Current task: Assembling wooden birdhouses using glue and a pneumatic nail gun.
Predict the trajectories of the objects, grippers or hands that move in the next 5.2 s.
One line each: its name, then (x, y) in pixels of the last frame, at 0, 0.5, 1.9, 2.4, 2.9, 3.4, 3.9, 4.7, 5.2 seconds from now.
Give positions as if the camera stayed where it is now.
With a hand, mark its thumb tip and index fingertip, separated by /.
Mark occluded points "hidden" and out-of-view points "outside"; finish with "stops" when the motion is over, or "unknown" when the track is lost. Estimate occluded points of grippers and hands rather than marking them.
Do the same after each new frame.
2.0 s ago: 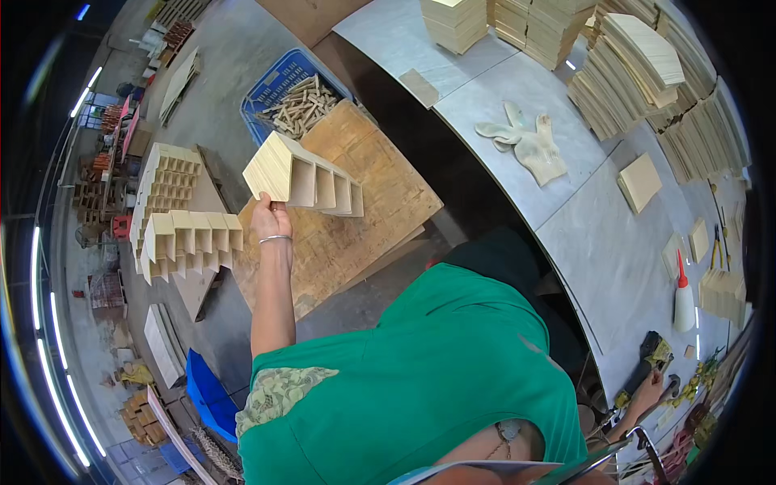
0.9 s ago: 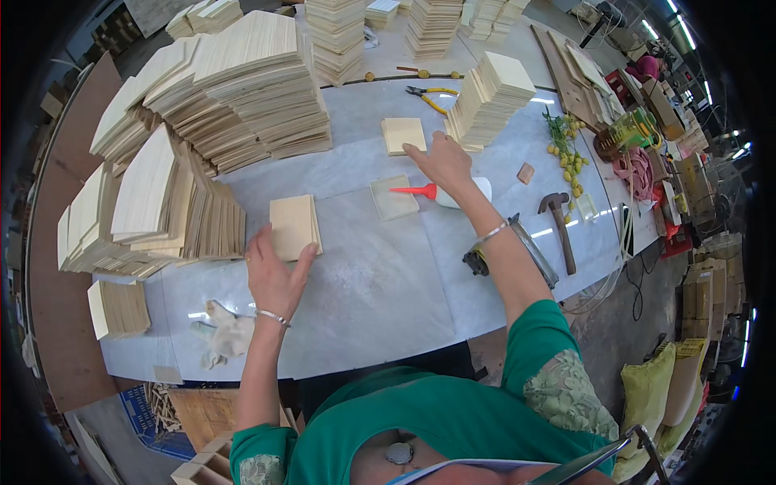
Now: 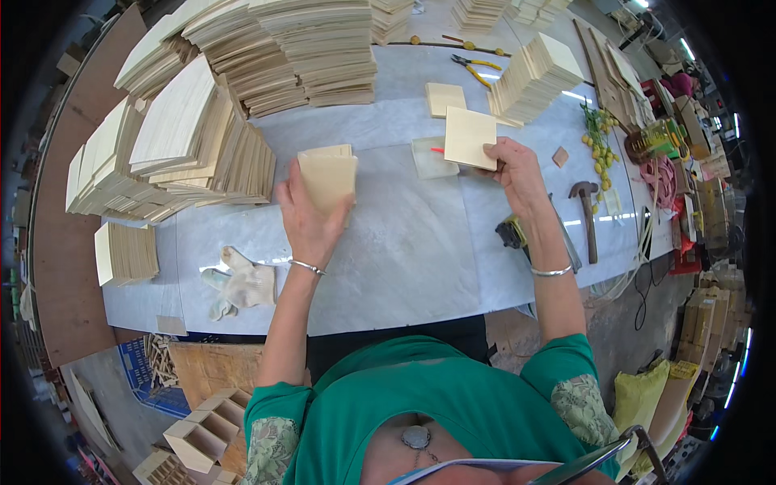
rectangular plywood panel: (327, 182) (398, 242) (411, 260) stops
square plywood panel: (470, 137) (415, 189) (404, 227) (397, 234) (398, 224) stops
left hand: (345, 194)/(299, 161) (400, 251)/(398, 241) (390, 257)/(386, 236) (380, 264)/(380, 247) (382, 255)/(379, 236) (379, 254)/(377, 237) (378, 255)/(376, 236) (382, 258)/(378, 239) (386, 255)/(386, 237)
right hand: (487, 143)/(479, 146) (435, 182)/(431, 194) (436, 244)/(430, 224) (426, 256)/(421, 242) (433, 249)/(435, 234) (429, 252)/(433, 247) (431, 254)/(434, 247) (488, 232)/(483, 214) (439, 245)/(432, 226)

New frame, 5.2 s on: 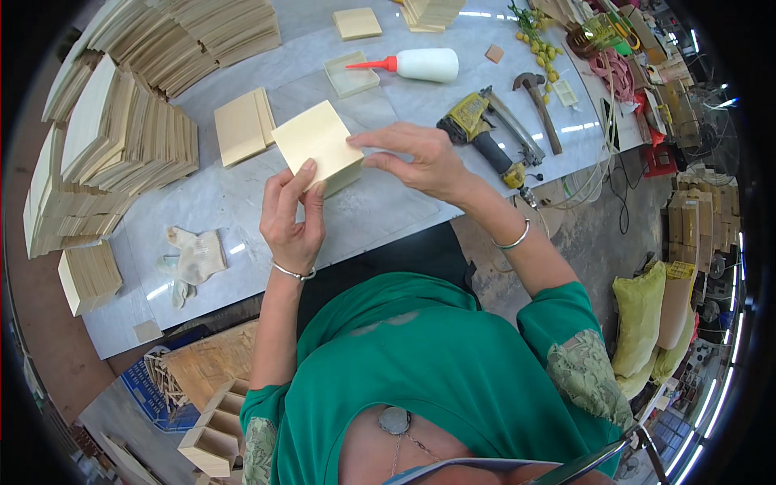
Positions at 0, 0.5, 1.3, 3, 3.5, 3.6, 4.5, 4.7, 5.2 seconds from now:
rectangular plywood panel: (343, 179) (341, 186) (348, 183) (347, 179) (343, 183) (339, 186) (330, 194) (336, 190) (349, 185)
yellow pneumatic nail gun: (487, 133) (487, 133) (485, 136) (379, 179) (371, 184) (368, 186) (338, 202) (365, 196) (488, 127)
left hand: (319, 183)/(312, 161) (316, 190)/(310, 172) (321, 186)/(317, 167) (333, 181)/(324, 160) (332, 184)/(323, 160) (327, 187)/(320, 161) (316, 202)/(318, 161) (319, 201)/(318, 163) (308, 170)/(311, 171)
right hand: (373, 159)/(359, 139) (360, 169)/(348, 156) (492, 171)/(508, 131) (419, 214)/(442, 214) (415, 221)/(434, 220) (415, 223)/(435, 219) (393, 234)/(403, 214) (416, 226)/(430, 208) (485, 150)/(499, 122)

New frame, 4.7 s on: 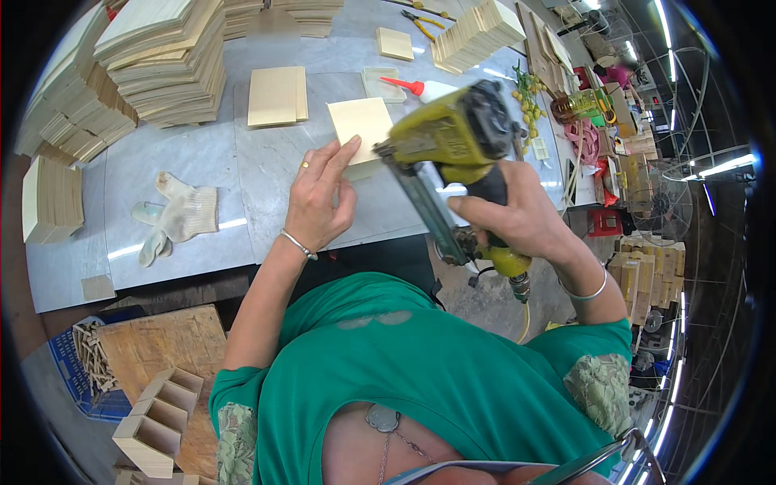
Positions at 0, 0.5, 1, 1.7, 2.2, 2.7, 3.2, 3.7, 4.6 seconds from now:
rectangular plywood panel: (363, 171) (360, 175) (355, 194) (356, 190) (355, 172) (362, 180) stops
square plywood panel: (361, 129) (344, 134) (346, 150) (335, 143) (340, 149) stops
yellow pneumatic nail gun: (455, 161) (486, 156) (476, 164) stops
white glue bottle with red nozzle: (436, 91) (436, 91) (436, 91) (476, 105) (478, 112) (456, 129) (456, 125) (483, 130) (464, 123)
left hand: (337, 179)/(358, 141) (329, 150)/(326, 153) (326, 176)/(360, 150) (333, 192)/(340, 183) (333, 183)/(331, 168) (342, 188)/(340, 179) stops
right hand: (458, 204)/(458, 198) (469, 178)/(486, 157) (456, 106)/(466, 99) (489, 103)/(482, 98) (503, 104)/(489, 91) (475, 116)/(466, 99) (472, 113)/(469, 95) (500, 120)/(497, 102) (478, 125)/(481, 84)

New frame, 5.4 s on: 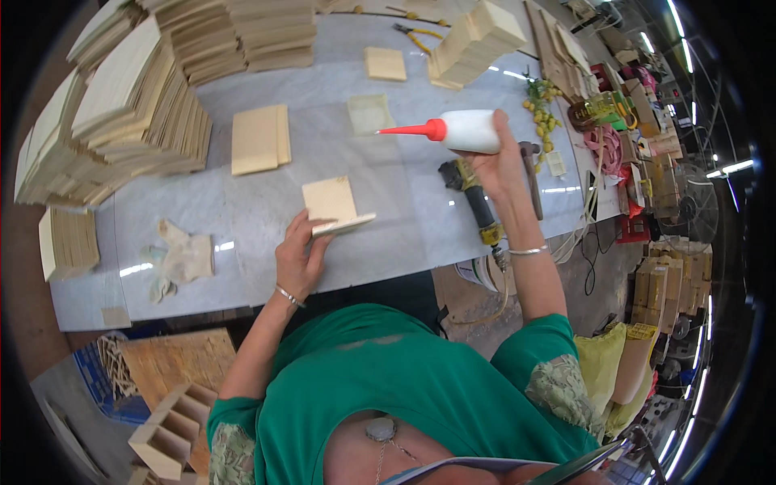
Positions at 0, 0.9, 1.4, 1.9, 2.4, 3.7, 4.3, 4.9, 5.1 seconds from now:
rectangular plywood panel: (344, 226) (339, 248) (343, 239) (349, 216) (351, 225) (352, 221) (354, 219) stops
square plywood panel: (386, 63) (386, 63) (394, 59) (350, 152) (340, 184) stops
yellow pneumatic nail gun: (474, 196) (474, 196) (474, 196) (474, 196) (474, 196) (474, 196) (479, 179) (449, 222) (447, 222)
white glue bottle with red nozzle: (468, 131) (441, 113) stops
left hand: (326, 233)/(326, 224) (319, 251)/(328, 239) (321, 243)/(332, 232) (333, 230)/(303, 188) (335, 226)/(325, 198) (327, 217)/(323, 196) (334, 214)/(330, 194) stops
right hand: (500, 110)/(475, 111) (388, 83)/(410, 79) (409, 67)/(415, 75) (384, 155)/(378, 156) (370, 188)/(368, 188) (386, 219)/(391, 209) (478, 203)/(496, 181) (464, 268)/(471, 263) (463, 269)/(470, 266)

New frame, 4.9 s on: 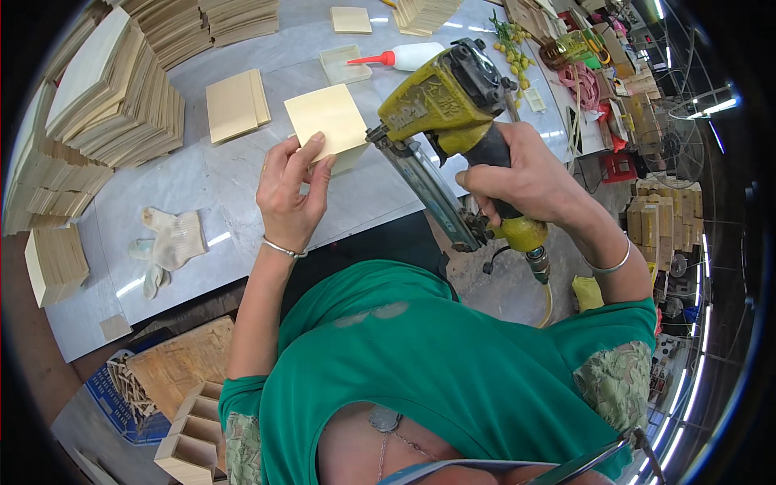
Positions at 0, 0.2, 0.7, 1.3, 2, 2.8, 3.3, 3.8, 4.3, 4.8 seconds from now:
rectangular plywood panel: (348, 159) (348, 159) (341, 162) (330, 166) (318, 173) (338, 164) (342, 162) (333, 150) (326, 178) (325, 175)
square plywood panel: hidden hidden (293, 140) (290, 138) (291, 141) (294, 141) (318, 140) (340, 140) (362, 141) (360, 140)
square plywood panel: (326, 121) (326, 121) (324, 121) (324, 120) (321, 116) (330, 122) (321, 129) (294, 157) (280, 148) (281, 148)
yellow pneumatic nail gun: (446, 131) (444, 132) (425, 133) (408, 138) (371, 150) (480, 120) (467, 120) (471, 128) stops
white glue bottle with red nozzle: (415, 57) (415, 57) (415, 57) (415, 57) (415, 57) (415, 57) (415, 57) (415, 57) (437, 64) (435, 95)
left hand: (325, 157)/(318, 137) (326, 158)/(320, 136) (326, 158)/(320, 137) (310, 164)/(313, 140) (299, 185)/(313, 139) (324, 167)/(316, 141) (306, 174)/(309, 148) (290, 204)/(275, 178) (320, 194)/(338, 166) (298, 192)/(244, 145)
right hand: (468, 180)/(473, 178) (468, 181)/(473, 181) (456, 187)/(459, 184) (438, 195)/(430, 184) (420, 205)/(423, 191) (481, 146)/(489, 132) (455, 144)/(473, 113) (413, 44)/(421, 35) (439, 80)/(437, 60) (467, 83)/(434, 68)

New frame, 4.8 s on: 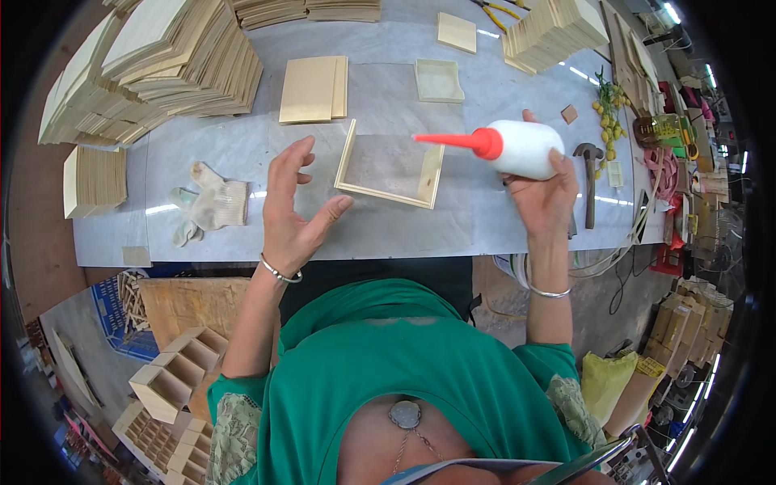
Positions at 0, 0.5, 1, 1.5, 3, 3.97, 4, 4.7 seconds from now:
rectangular plywood panel: (383, 196) (397, 207) (400, 210) (401, 211) (401, 211) (399, 210) stops
square plywood panel: (347, 154) (355, 170) (358, 172) (359, 173) (360, 177) (356, 173) (357, 173) (349, 172)
white glue bottle with red nozzle: (521, 149) (487, 159) (481, 171) (472, 175) (484, 123) (501, 184) (504, 185) (551, 208)
left hand: (352, 203)/(310, 139) (371, 212)/(350, 164) (372, 215)/(352, 166) (370, 216)/(352, 168) (372, 219)/(353, 170) (370, 214)/(352, 168) stops
right hand: (557, 149)/(529, 117) (528, 142)/(497, 121) (504, 170)/(509, 123) (489, 184)/(503, 124) (499, 123)/(517, 83) (516, 189)/(534, 134) (519, 191)/(537, 136) (566, 213)/(582, 168)

